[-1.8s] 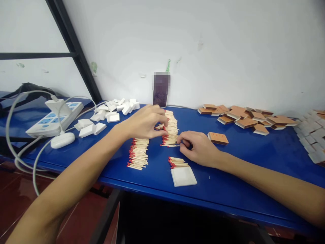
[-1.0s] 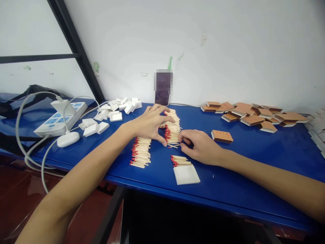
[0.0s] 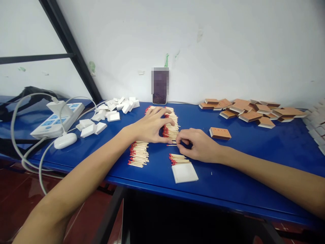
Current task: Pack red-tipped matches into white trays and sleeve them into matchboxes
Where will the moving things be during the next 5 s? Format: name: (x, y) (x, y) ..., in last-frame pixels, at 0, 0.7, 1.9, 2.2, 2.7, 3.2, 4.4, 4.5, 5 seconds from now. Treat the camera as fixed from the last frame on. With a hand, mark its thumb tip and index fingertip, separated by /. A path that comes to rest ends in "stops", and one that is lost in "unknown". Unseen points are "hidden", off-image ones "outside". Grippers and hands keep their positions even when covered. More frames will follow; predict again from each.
right hand: (181, 145)/(181, 148) (177, 144)/(175, 146) (179, 143)/(174, 146) (179, 143)/(174, 146) (180, 142)/(173, 144) (180, 141)/(173, 145) (178, 141)/(177, 143) stops

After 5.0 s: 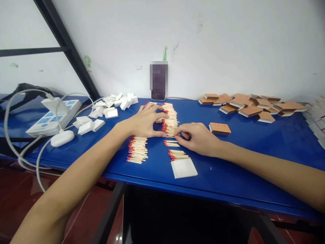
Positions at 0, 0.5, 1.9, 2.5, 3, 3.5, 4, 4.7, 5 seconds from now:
left hand: (167, 137)/(168, 119) (167, 139)/(169, 119) (167, 129)/(168, 118) (168, 138)/(170, 121) (170, 140)/(171, 121) (169, 140)/(171, 121) (169, 140)/(171, 121) (170, 136)/(171, 120) (164, 134)/(169, 120)

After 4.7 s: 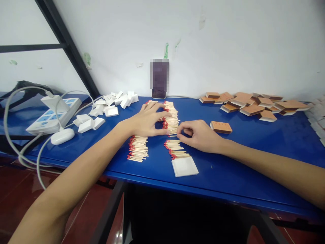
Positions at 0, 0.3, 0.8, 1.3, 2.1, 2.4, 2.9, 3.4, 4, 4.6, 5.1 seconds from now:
right hand: (181, 136)/(182, 139) (179, 135)/(177, 136) (177, 137)/(178, 140) (179, 135)/(176, 136) (177, 135)/(178, 138) (177, 135)/(178, 138) (177, 135)/(175, 138) stops

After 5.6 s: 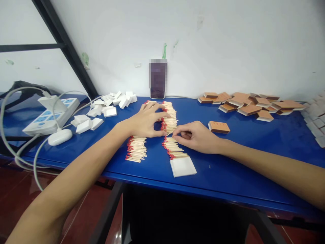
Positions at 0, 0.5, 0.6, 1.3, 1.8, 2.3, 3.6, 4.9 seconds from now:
left hand: (167, 135)/(170, 120) (167, 135)/(170, 120) (167, 135)/(170, 120) (167, 130)/(170, 120) (166, 129)/(170, 122) (167, 129)/(171, 124) (166, 124)/(164, 126) (171, 129)/(168, 131)
right hand: (175, 138)/(174, 141) (176, 134)/(174, 136) (176, 134)/(174, 136) (175, 129)/(173, 132) (175, 129)/(173, 131) (176, 132)/(174, 134) (178, 134)/(176, 136) (174, 136)/(172, 139)

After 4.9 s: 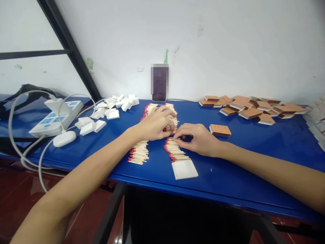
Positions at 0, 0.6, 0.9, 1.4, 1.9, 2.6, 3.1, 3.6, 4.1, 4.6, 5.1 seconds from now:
white matchbox tray: (185, 169) (185, 169) (185, 169) (185, 169) (186, 170) (183, 168) (185, 187) (181, 178) (181, 176) stops
left hand: (173, 132)/(170, 134) (167, 128)/(164, 130) (165, 123)/(163, 127) (190, 197)/(187, 168) (184, 180)/(185, 166) (179, 175)/(183, 166) (176, 196)/(174, 196) (173, 185)/(170, 188) (174, 183)/(181, 173) (175, 182)/(177, 160) (175, 182)/(180, 160)
right hand: (176, 139)/(173, 142) (177, 139)/(175, 142) (176, 139)/(173, 141) (175, 150)/(164, 138) (177, 148)/(165, 141) (181, 152)/(171, 149) (181, 164)/(170, 147) (178, 159)/(171, 150) (179, 157)/(172, 151) (179, 155)/(174, 152) (180, 155)/(173, 153)

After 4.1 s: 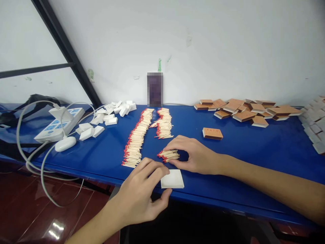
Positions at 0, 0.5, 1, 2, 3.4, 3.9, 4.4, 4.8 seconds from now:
white matchbox tray: (172, 179) (172, 177) (172, 177) (170, 172) (169, 171) (170, 172) (168, 169) (171, 171)
small bunch of red-tipped matches: (169, 155) (170, 155) (171, 155) (169, 154) (169, 154) (171, 153) (173, 151) (175, 169)
left hand: (165, 186)/(171, 177) (167, 185)/(168, 163) (167, 186)/(172, 164) (166, 180)/(168, 166) (166, 178)/(168, 170) (166, 178)/(169, 171) (165, 176)/(165, 155) (169, 178)/(168, 160)
right hand: (171, 161)/(164, 155) (171, 159)/(166, 156) (171, 158)/(165, 157) (170, 158)/(165, 156) (171, 156)/(166, 159) (172, 156)/(167, 158) (173, 153)/(170, 155) (176, 172)/(171, 174)

